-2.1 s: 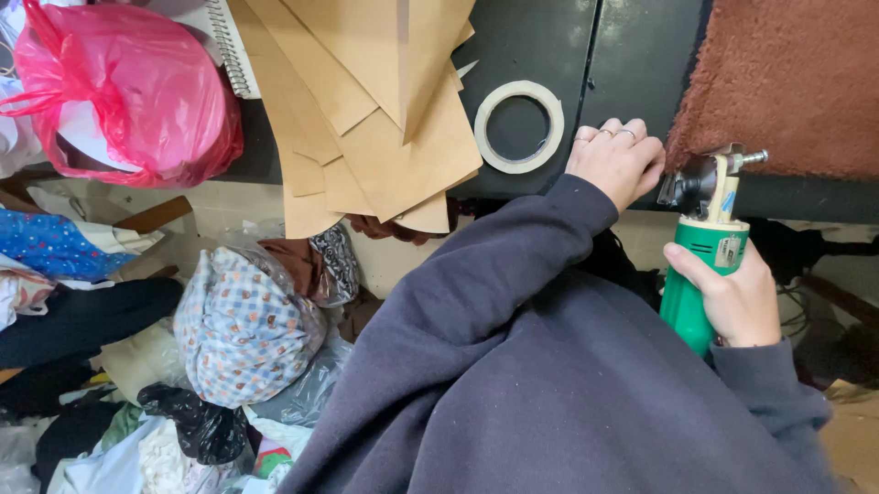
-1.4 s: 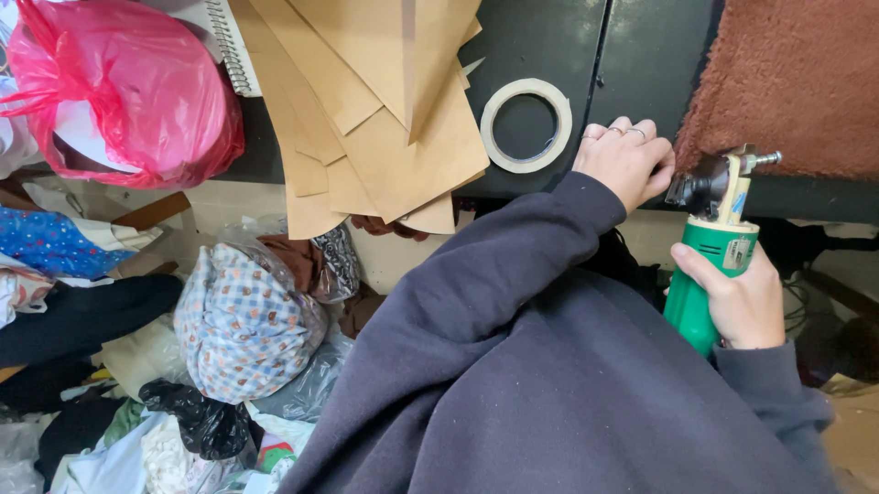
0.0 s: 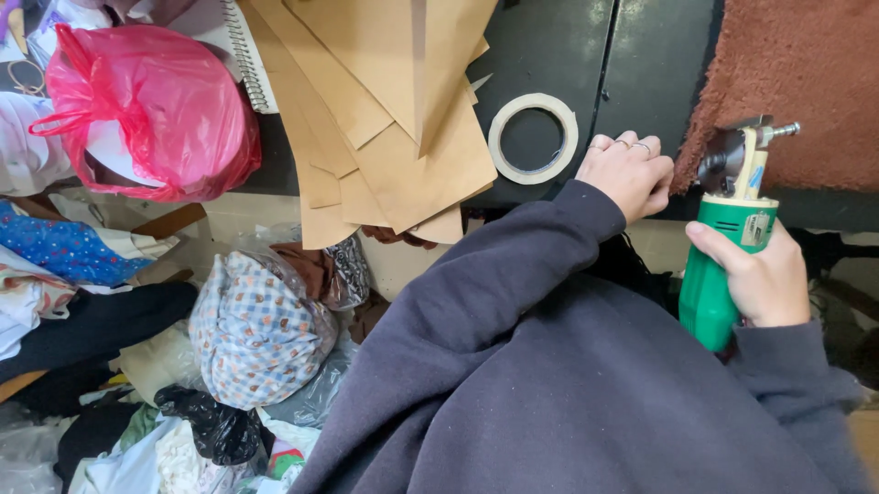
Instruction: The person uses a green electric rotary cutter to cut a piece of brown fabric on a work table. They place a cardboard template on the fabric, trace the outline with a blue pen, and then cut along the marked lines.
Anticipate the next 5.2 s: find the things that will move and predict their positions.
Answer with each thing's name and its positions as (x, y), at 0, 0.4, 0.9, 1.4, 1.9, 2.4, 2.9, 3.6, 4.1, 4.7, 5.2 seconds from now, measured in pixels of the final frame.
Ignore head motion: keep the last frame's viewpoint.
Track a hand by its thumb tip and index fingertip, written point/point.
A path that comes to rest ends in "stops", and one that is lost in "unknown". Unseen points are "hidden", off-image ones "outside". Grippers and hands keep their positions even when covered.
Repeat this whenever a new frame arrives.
green electric rotary cutter: (728, 240) (725, 268) (733, 242) (739, 221) (738, 232) (720, 289) (729, 237) (746, 207) (742, 222) (725, 254) (737, 202)
narrow brown fabric strip: hidden hidden (695, 150) (696, 148) (703, 142) (712, 130) (704, 132) (707, 130) (711, 126) (704, 130) (693, 127)
left hand: (660, 188)/(653, 184) (658, 184)/(652, 176) (657, 196)/(649, 191) (651, 206)/(645, 198) (654, 168)/(645, 161) (670, 166)/(699, 152) (663, 161)/(682, 156) (655, 179)/(669, 176) (648, 181)/(683, 156) (644, 160)/(652, 161) (642, 185)/(645, 189)
right hand: (696, 227)/(713, 217) (692, 264)/(709, 253) (700, 232)/(717, 224) (706, 211)/(725, 200) (708, 224)/(726, 210) (688, 288)/(709, 276) (697, 233)/(722, 216) (710, 203)/(728, 194) (712, 218)/(729, 206) (696, 251)/(713, 234) (704, 197)/(717, 190)

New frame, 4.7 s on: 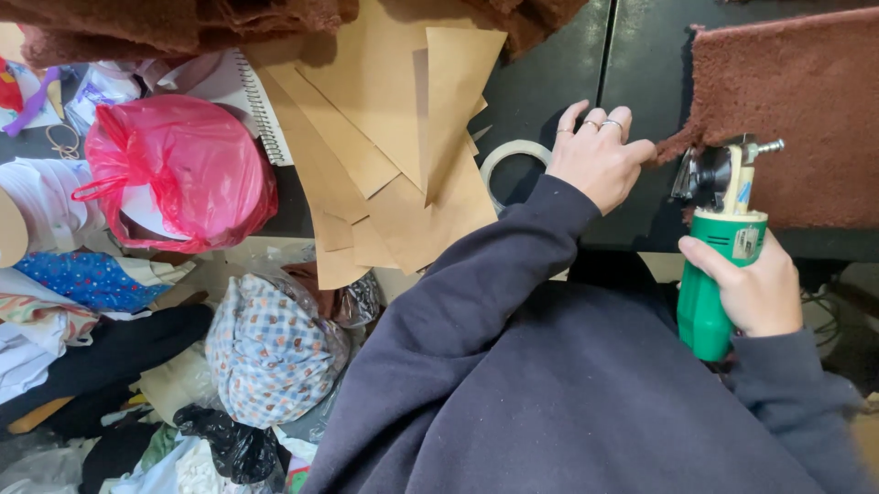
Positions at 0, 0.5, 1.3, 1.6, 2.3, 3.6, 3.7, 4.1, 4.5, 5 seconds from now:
green electric rotary cutter: (720, 247) (727, 196) (748, 144) (751, 129) (744, 63) (403, 300) (327, 353) (294, 365) (251, 331) (262, 307)
narrow brown fabric strip: (691, 126) (680, 124) (681, 109) (680, 102) (622, 118) hidden hidden hidden hidden hidden
left hand: (633, 159)/(642, 159) (633, 184)/(637, 187) (633, 188)/(634, 192) (634, 187)/(634, 193) (610, 211)/(607, 211) (392, 388)/(378, 321) (347, 399)/(341, 332) (296, 384)/(295, 327) (253, 350)/(252, 298) (267, 325)/(266, 276)
right hand: (690, 246)/(708, 228) (694, 193)/(708, 184) (714, 144)/(730, 138) (717, 126)/(734, 120) (710, 57)/(723, 53) (451, 288)/(447, 260) (382, 291)/(380, 271) (239, 278)/(251, 277) (254, 214)/(267, 214) (283, 191)/(292, 188)

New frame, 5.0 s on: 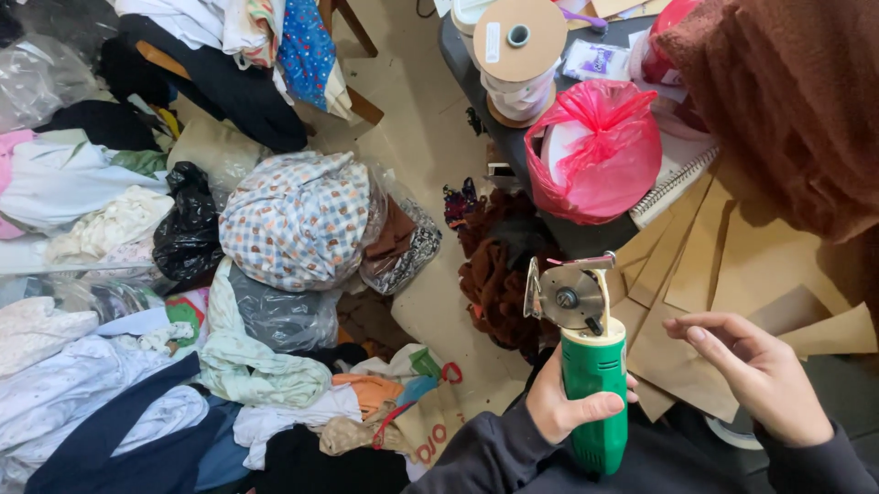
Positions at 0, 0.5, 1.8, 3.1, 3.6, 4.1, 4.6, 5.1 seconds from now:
green electric rotary cutter: (591, 361) (585, 353) (553, 342) (497, 310) (407, 261) (390, 241) (413, 234) (416, 273)
stack of tan cardboard templates: (728, 288) (728, 288) (765, 204) (643, 276) stops
left hand: (616, 399)/(612, 346) (614, 398)/(610, 337) (583, 383)/(588, 342) (517, 347)/(513, 298) (410, 289)/(435, 259) (387, 262)/(416, 246) (406, 261)/(421, 231) (398, 302)/(414, 272)
right hand: (699, 335)/(679, 325) (688, 364)/(674, 355) (792, 269)/(823, 212) (579, 360)/(572, 338) (516, 331)/(516, 306) (482, 319)/(489, 297) (485, 304)/(491, 285) (497, 342)/(498, 325)

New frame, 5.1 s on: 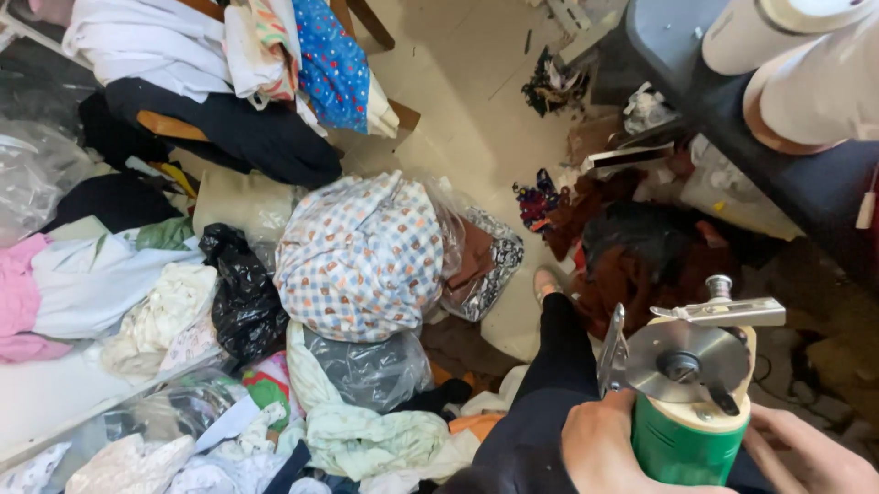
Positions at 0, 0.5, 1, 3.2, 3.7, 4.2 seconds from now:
green electric rotary cutter: (689, 412) (677, 401) (713, 411) hidden hidden hidden
small bottle of yellow oil: hidden hidden hidden outside outside (491, 273)
left hand: (707, 481)/(664, 399) (724, 488)/(675, 375) outside/(726, 389) unknown
right hand: (742, 432)/(733, 406) (734, 432)/(731, 402) (753, 426)/(743, 392) outside unknown

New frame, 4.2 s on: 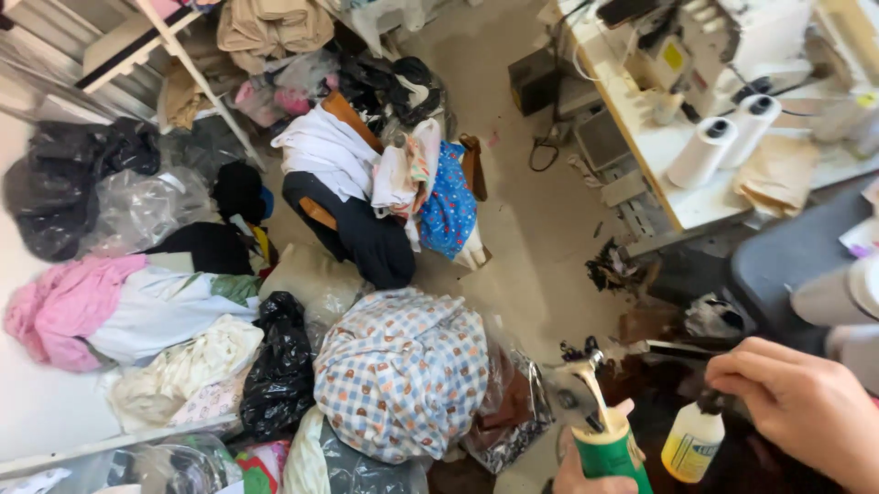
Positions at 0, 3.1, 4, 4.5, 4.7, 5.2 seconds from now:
green electric rotary cutter: hidden (662, 439) (614, 473) outside outside outside
small bottle of yellow oil: (694, 439) (792, 386) (755, 253) (764, 261) (764, 261) hidden
right hand: (723, 366)/(718, 356) (768, 362)/(793, 327) (718, 253)/(769, 254) outside outside outside

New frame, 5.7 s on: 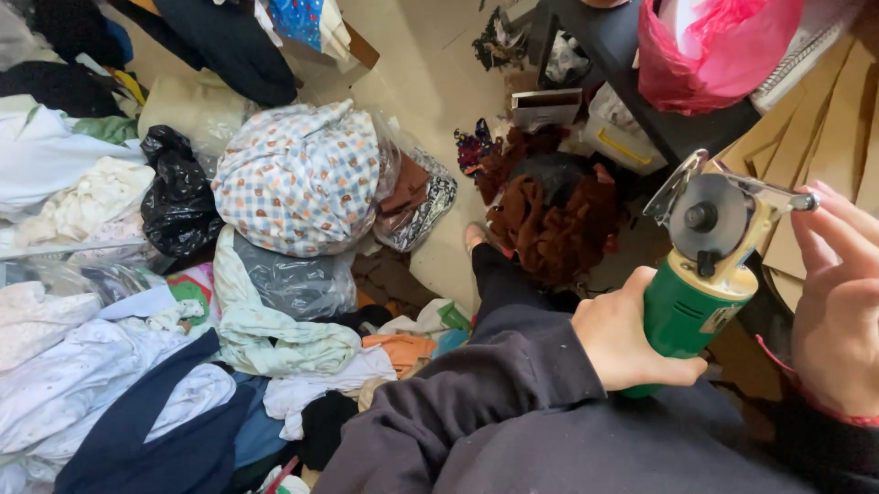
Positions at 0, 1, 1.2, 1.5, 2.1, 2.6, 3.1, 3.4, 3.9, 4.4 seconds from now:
green electric rotary cutter: (696, 281) (697, 271) (698, 271) (695, 272) (701, 271) (695, 275) (699, 332) (700, 313) (702, 303) (699, 299)
left hand: (701, 372)/(657, 289) (693, 368)/(659, 282) (693, 366)/(657, 280) (693, 366)/(655, 282) (693, 367)/(658, 284) (690, 370)/(654, 291) (692, 381)/(657, 318) (686, 367)/(657, 310) (686, 382)/(649, 315) (683, 386)/(648, 312)

